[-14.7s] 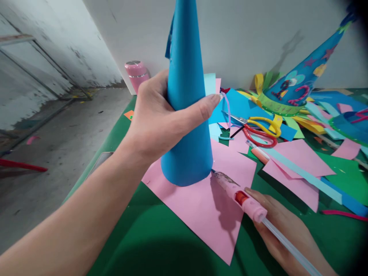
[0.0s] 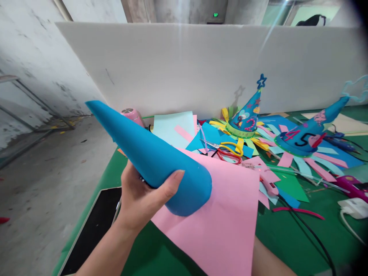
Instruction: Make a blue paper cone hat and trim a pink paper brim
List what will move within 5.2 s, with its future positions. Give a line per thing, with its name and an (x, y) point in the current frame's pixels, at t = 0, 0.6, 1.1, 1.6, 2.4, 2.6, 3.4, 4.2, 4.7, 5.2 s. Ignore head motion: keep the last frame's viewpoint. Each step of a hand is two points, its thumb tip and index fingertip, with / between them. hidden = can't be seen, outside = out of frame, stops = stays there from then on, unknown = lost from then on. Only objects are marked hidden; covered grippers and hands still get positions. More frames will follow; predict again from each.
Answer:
blue paper cone: (161, 165) (155, 167) (172, 164) (187, 171) (186, 176) (186, 176) (179, 193) (181, 179) stops
large pink paper sheet: (212, 209) (216, 209) (194, 202) (195, 212) (195, 212) (193, 212) (183, 219) (174, 222) stops
left hand: (182, 173)/(166, 161) (186, 183)/(175, 166) (186, 168)/(169, 158) (196, 170)/(182, 158) (139, 211)/(141, 203) (166, 241)/(165, 217) (171, 265)/(164, 248) (188, 188)/(170, 161) (188, 187)/(170, 162) (189, 188)/(167, 159)

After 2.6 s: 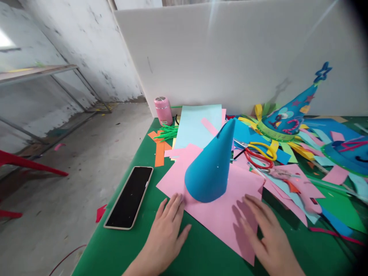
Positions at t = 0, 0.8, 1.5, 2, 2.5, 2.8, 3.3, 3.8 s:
blue paper cone: (212, 169) (204, 183) (209, 170) (210, 170) (209, 172) (206, 175) stops
large pink paper sheet: (216, 204) (206, 209) (222, 208) stops
left hand: (187, 223)/(187, 202) (190, 245)/(184, 228) (217, 180)/(201, 150) (216, 179)/(201, 151) (219, 181)/(198, 148) (204, 137)/(209, 125) (212, 134)/(228, 133) (216, 135)/(228, 138)
right hand: (246, 221)/(243, 201) (245, 219)/(232, 201) (230, 169)/(229, 175) (228, 163)/(228, 170) (300, 145)/(313, 127) (215, 168)/(224, 139) (213, 167)/(213, 145) (214, 167)/(216, 141)

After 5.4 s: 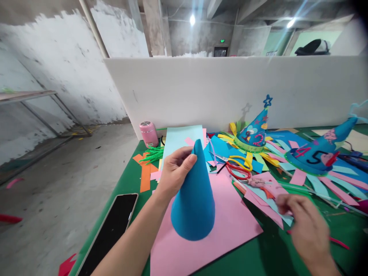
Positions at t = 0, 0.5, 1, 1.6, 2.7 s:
left hand: (197, 157)/(200, 153) (220, 189)/(210, 161) (204, 170)/(211, 165) (205, 169)/(216, 156) (193, 172)/(199, 159)

